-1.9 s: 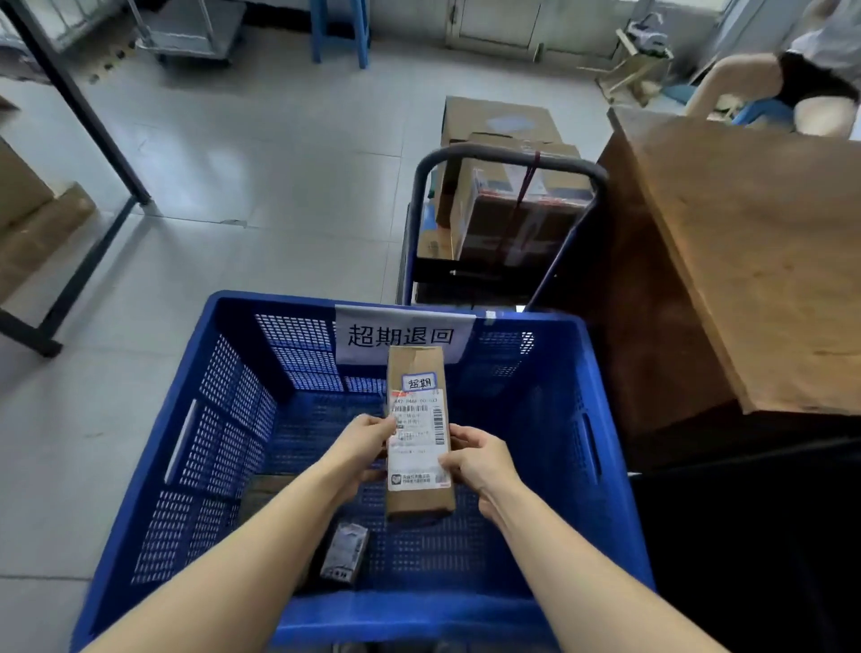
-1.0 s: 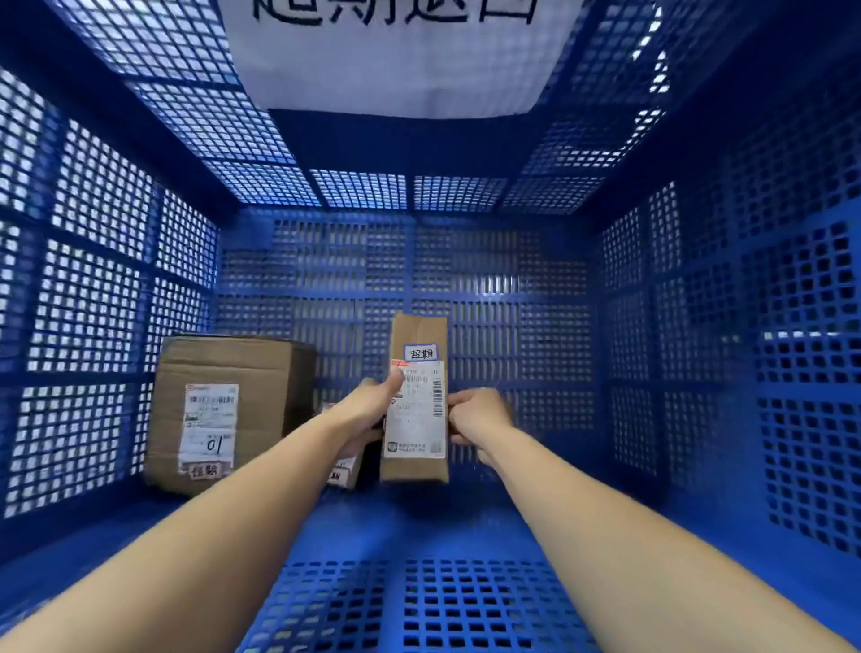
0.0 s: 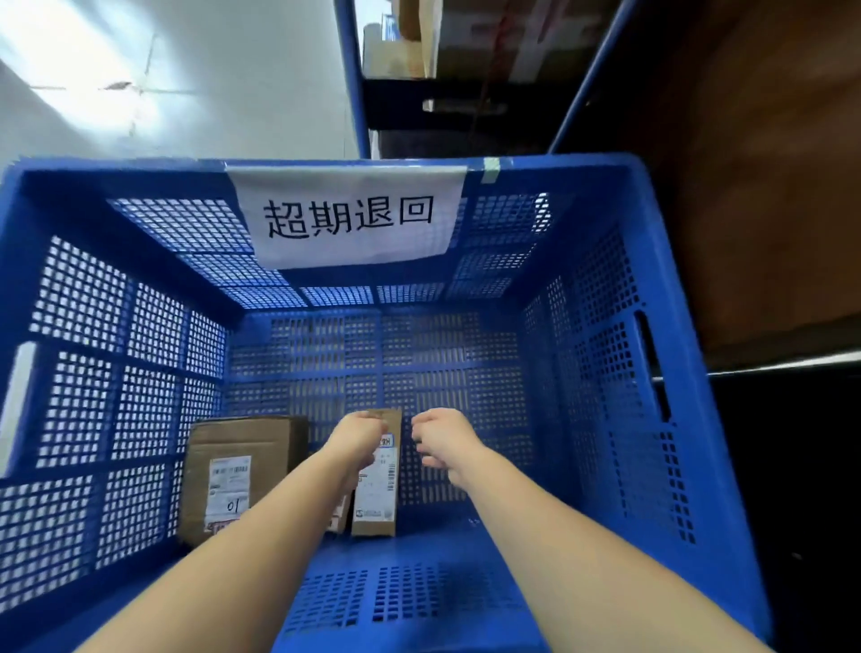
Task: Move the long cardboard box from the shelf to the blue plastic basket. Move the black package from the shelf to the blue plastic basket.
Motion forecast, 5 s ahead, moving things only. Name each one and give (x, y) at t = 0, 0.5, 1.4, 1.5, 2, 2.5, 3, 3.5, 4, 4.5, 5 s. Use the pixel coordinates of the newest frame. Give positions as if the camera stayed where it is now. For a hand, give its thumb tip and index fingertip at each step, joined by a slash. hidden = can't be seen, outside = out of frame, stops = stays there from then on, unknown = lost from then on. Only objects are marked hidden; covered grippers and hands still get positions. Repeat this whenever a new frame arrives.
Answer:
left hand: (380, 430)/(389, 426) (491, 336)/(514, 329) unknown
right hand: (418, 432)/(404, 426) (527, 347)/(517, 340) unknown

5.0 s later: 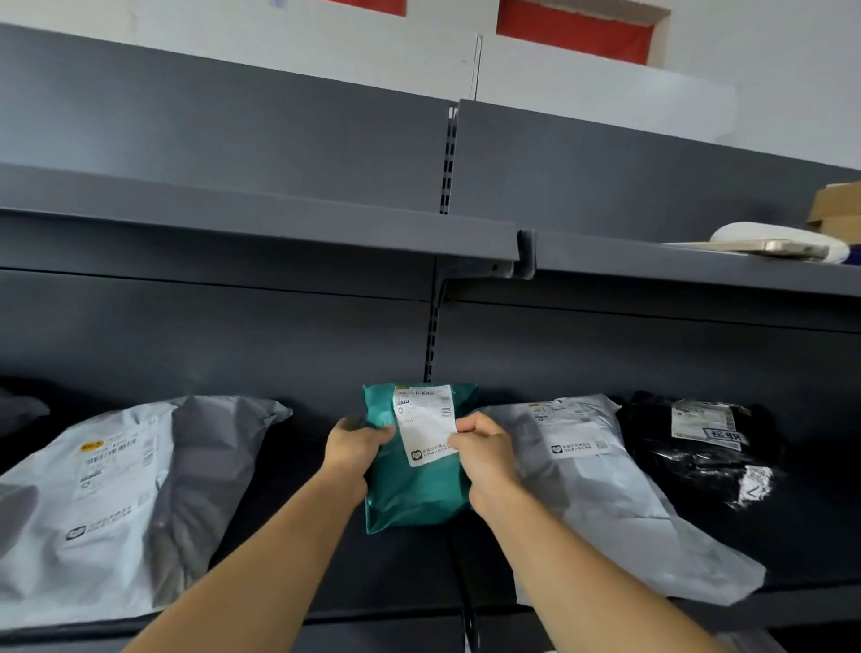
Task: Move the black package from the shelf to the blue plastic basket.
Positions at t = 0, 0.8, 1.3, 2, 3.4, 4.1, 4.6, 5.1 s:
black plastic package: (700, 446) (700, 446) (700, 446) (700, 446) (700, 446) (684, 446) (674, 446) (662, 399)
flat teal mailer bag: (418, 455) (412, 451) (413, 496) (384, 483) stops
white mailer bag: (605, 493) (605, 493) (605, 493) (581, 504) (553, 504) (522, 489) stops
left hand: (398, 429)/(381, 422) (361, 444)/(369, 397) (392, 425)/(391, 400) (542, 454)/(544, 461) (528, 447)/(478, 405) (682, 410)/(678, 406) (675, 432)/(665, 435) (669, 418)/(650, 405)
right hand: (451, 448)/(449, 432) (445, 445)/(446, 435) (443, 437)/(449, 420) (597, 445)/(605, 447) (591, 454)/(589, 441) (756, 418)/(743, 407) (735, 440)/(735, 438) (747, 414)/(735, 393)

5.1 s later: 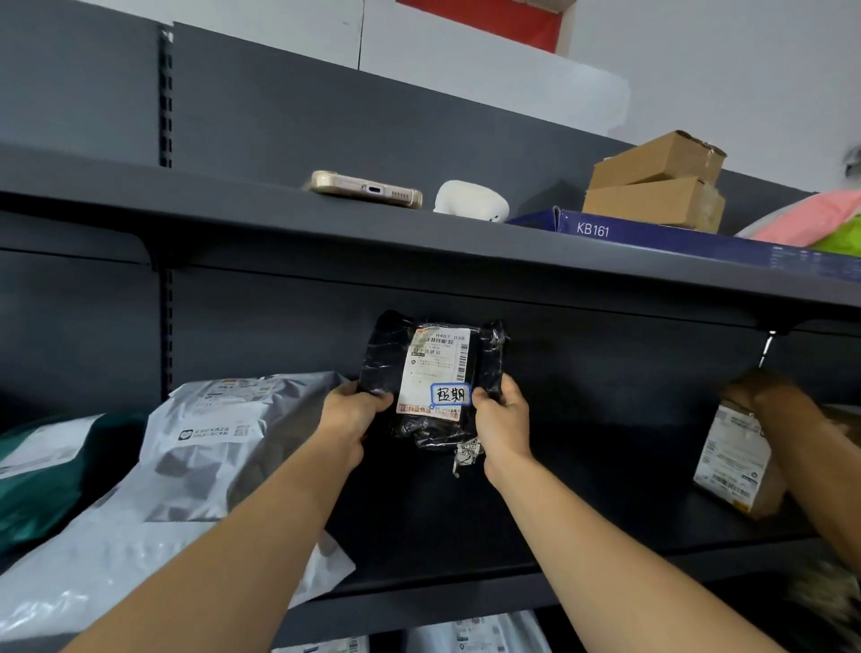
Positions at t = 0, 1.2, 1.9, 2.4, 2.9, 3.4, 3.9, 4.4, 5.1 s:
black plastic package: (433, 380) outside hidden hidden hidden hidden hidden hidden hidden
left hand: (394, 398)/(388, 385) outside unknown
right hand: (478, 393)/(476, 372) outside unknown

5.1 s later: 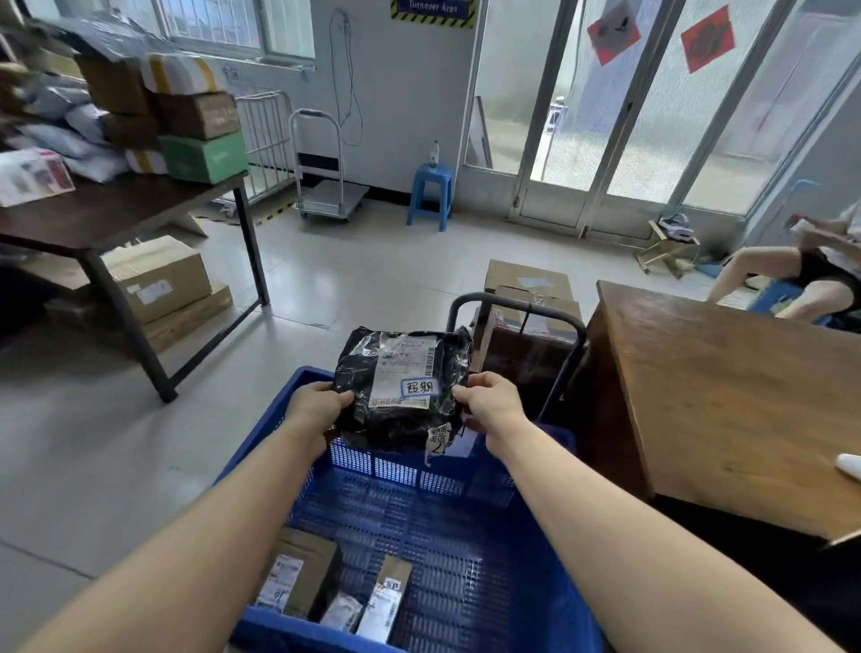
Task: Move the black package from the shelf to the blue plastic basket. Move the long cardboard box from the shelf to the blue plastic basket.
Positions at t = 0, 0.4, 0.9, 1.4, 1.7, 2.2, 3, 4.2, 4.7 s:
black plastic package: (402, 389) (354, 376) (333, 408) (333, 456) (331, 481) (324, 494) (320, 446) hidden hidden
left hand: (353, 398)/(348, 387) (317, 385)/(315, 378) (302, 415)/(301, 410) (303, 463)/(300, 458) (305, 486)/(302, 479) (311, 510)/(306, 505) (345, 447)/(347, 448) (641, 475)/(650, 472) outside
right hand: (452, 390)/(458, 382) (398, 388)/(402, 380) (368, 420)/(371, 415) (357, 470)/(361, 469) (351, 488)/(356, 492) (339, 508)/(348, 504) (366, 447)/(363, 449) (689, 499)/(663, 489) outside

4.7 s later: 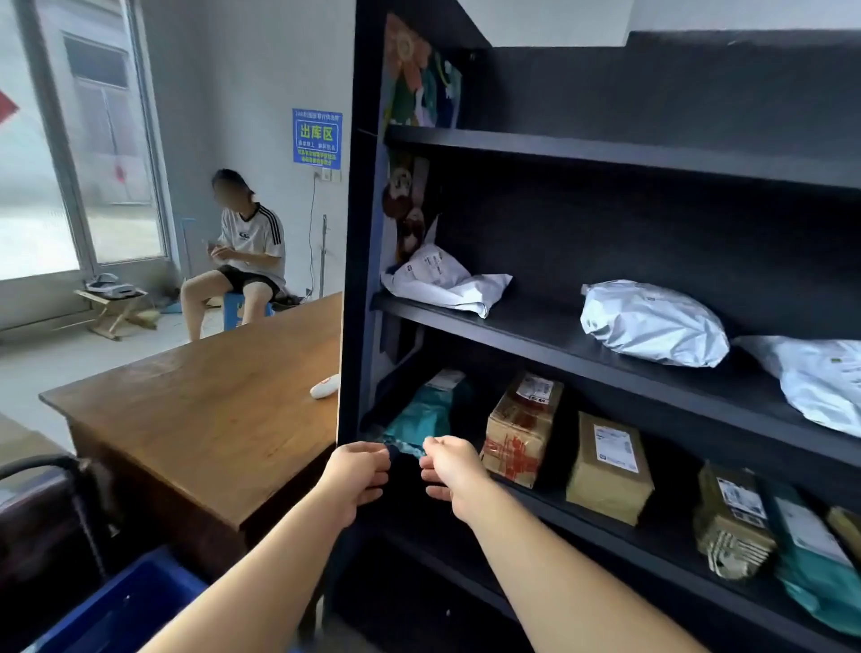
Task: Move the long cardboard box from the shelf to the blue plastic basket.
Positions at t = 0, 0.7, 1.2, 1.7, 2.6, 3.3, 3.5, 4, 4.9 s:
long teal mailer bag: (425, 412) (425, 412) (426, 421) (428, 430) (424, 426) (415, 419) stops
left hand: (387, 451)/(389, 447) (418, 401)/(423, 397) (417, 394)/(422, 388) (428, 401)/(429, 405) (415, 412)/(417, 394) (498, 399)/(486, 399) (501, 412)/(501, 415) (489, 426)/(498, 422) (477, 449)/(483, 435)
right hand: (431, 437)/(419, 445) (457, 390)/(454, 402) (450, 388)/(448, 388) (444, 398)/(441, 405) (443, 406)/(446, 397) (531, 387)/(532, 391) (537, 414)/(553, 417) (535, 439)/(550, 435) (525, 454)/(541, 440)

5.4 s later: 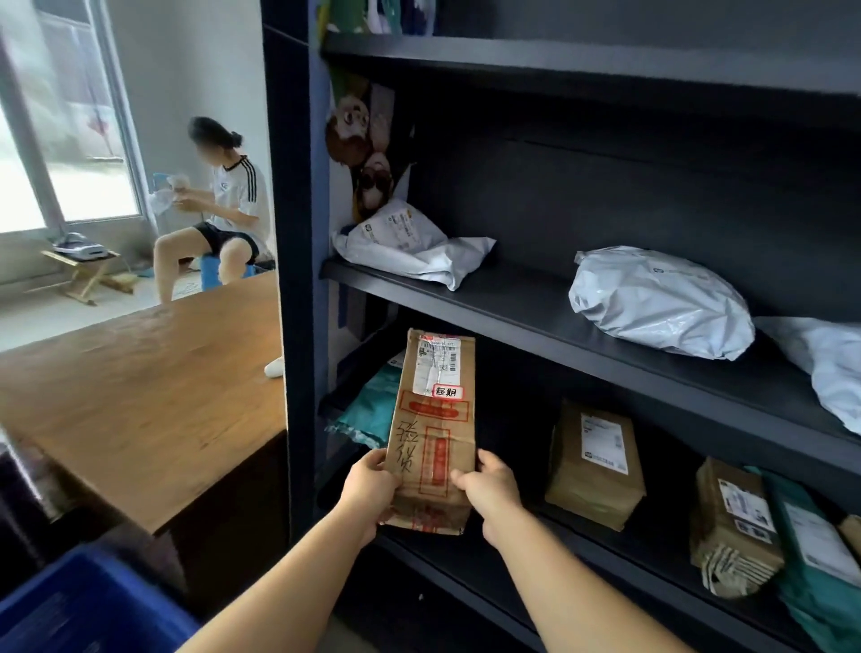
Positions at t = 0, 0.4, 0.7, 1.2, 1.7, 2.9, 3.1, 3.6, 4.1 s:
long cardboard box with red print: (433, 431) (374, 475) (294, 555) outside outside outside outside outside outside
left hand: (393, 480)/(407, 457) (335, 532)/(344, 506) (244, 641)/(256, 605) outside outside outside outside outside outside
right hand: (455, 476)/(478, 451) (403, 523)/(427, 487) (319, 618)/(353, 561) outside/(148, 651) outside outside outside outside outside

